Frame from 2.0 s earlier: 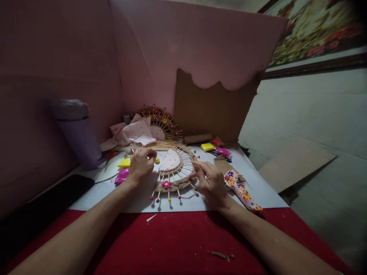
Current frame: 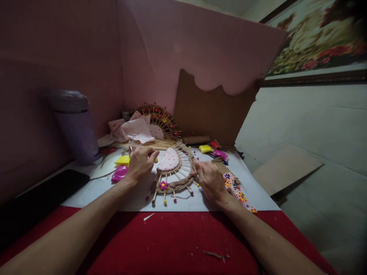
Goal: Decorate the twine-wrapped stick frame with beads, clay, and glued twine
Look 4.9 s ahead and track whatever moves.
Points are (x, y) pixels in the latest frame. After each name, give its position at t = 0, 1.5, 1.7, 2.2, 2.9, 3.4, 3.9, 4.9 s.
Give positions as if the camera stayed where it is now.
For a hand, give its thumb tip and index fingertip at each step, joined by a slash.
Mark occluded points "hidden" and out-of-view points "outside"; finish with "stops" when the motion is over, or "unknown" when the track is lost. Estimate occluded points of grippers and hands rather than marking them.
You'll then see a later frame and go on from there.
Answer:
right hand: (196, 164)/(192, 165) (201, 161)/(198, 157) (197, 164)/(195, 160) (198, 161)/(195, 161) (194, 154)/(194, 157) (197, 149)/(195, 153) (195, 149)/(196, 147) (202, 149)/(199, 147)

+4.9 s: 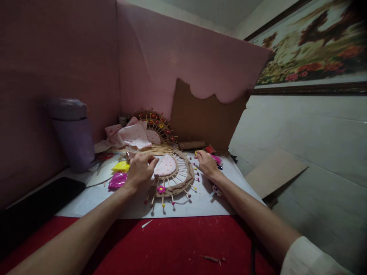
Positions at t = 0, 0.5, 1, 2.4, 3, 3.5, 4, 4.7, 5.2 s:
small lump of yellow clay: hidden hidden hidden hidden hidden hidden (151, 165) (153, 165) (155, 159)
left hand: (157, 159)/(157, 164) (157, 159)/(157, 164) (157, 159)/(157, 164) (157, 158)/(156, 163) (157, 159)/(157, 164) (157, 158)/(157, 164) (148, 156)/(152, 156) (152, 165)/(156, 162) (157, 160)/(156, 161)
right hand: (198, 155)/(195, 153) (199, 152)/(195, 151) (196, 157)/(192, 155) (197, 155)/(191, 154) (195, 162)/(189, 152) (197, 156)/(192, 149) (197, 155)/(198, 148) (200, 174)/(194, 174) (196, 175)/(194, 183)

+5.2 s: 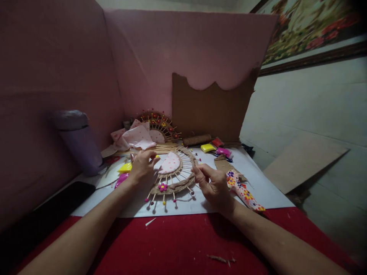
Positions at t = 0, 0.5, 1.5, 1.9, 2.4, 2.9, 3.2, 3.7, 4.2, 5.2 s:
small lump of yellow clay: (157, 157) (162, 161) (179, 172) (182, 175) (179, 178) (178, 178) (176, 171) (173, 173) (173, 175) (167, 173)
left hand: (158, 159)/(158, 160) (163, 155)/(164, 163) (181, 171)/(183, 173) (185, 175)/(186, 176) (186, 178)/(181, 180) (186, 181)/(180, 179) (178, 170)/(175, 167) (186, 173)/(182, 177) (187, 172)/(180, 181) (183, 174)/(182, 172)
right hand: (195, 170)/(195, 178) (195, 172)/(194, 181) (188, 181)/(187, 176) (189, 181)/(184, 179) (186, 183)/(184, 182) (186, 184)/(182, 184) (190, 173)/(192, 174) (186, 176)/(184, 174) (184, 180)/(184, 181) (190, 176)/(186, 176)

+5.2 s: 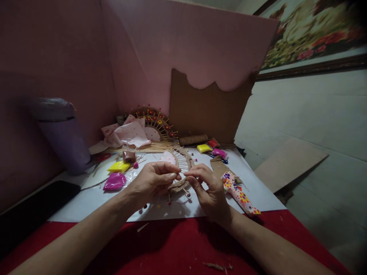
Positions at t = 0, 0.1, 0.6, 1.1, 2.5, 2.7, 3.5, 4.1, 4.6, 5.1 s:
tiny yellow clay ball: (185, 177) (185, 178) (185, 178) (184, 179) (179, 181) (178, 184) (176, 186) stops
left hand: (181, 176)/(179, 173) (181, 174)/(174, 175) (179, 168)/(171, 177) (180, 172)/(174, 177) (167, 153)/(167, 168) stops
right hand: (189, 178)/(184, 178) (188, 178)/(184, 178) (189, 179)/(184, 180) (189, 180)/(184, 181) (183, 181)/(182, 183) (181, 184)/(179, 185) (180, 185)/(177, 187) (182, 186)/(176, 189) stops

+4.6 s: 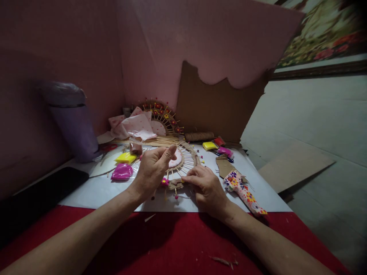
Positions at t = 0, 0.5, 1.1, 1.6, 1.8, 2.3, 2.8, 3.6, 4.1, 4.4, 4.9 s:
floral-patterned hot glue gun: (242, 189) (242, 189) (242, 189) (242, 189) (242, 189) (242, 189) (242, 189) (256, 185) (274, 188) (304, 206) (354, 231)
small brown cardboard scrap: (224, 166) (224, 166) (224, 166) (224, 166) (224, 166) (224, 166) (224, 166) (215, 170) (216, 194) (220, 201) (247, 180)
left hand: (176, 147)/(176, 161) (176, 148)/(176, 162) (176, 148)/(176, 162) (177, 149)/(177, 163) (178, 150)/(177, 164) (182, 162)/(174, 173) (179, 162)/(180, 165) (181, 178)/(185, 177) (200, 172)/(209, 170) (202, 194)/(204, 191) (234, 169)/(242, 169)
right hand: (192, 183)/(181, 182) (191, 182)/(181, 183) (192, 180)/(183, 181) (194, 180)/(184, 181) (194, 183)/(182, 184) (195, 178)/(187, 177) (244, 167)/(248, 172) (245, 190)/(247, 208) (268, 197)/(281, 218) (298, 217)/(302, 242) (338, 240)/(329, 262)

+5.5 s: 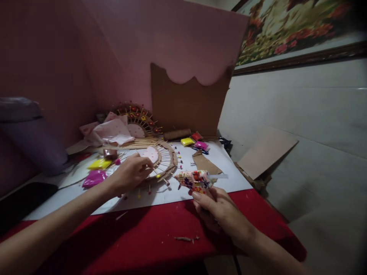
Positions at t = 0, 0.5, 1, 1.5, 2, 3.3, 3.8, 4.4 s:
floral-patterned hot glue gun: (197, 183) (177, 175) (176, 177) (173, 176) (172, 175) (173, 178) (175, 179) (181, 183)
left hand: (150, 168)/(152, 169) (156, 177)/(158, 177) (155, 177)/(158, 178) stops
right hand: (192, 191)/(201, 207) (172, 182)/(179, 197) (171, 183)/(174, 194) (168, 181)/(169, 192) (167, 181)/(169, 193) (168, 181)/(169, 193) (170, 182)/(170, 193) (179, 178)/(173, 188)

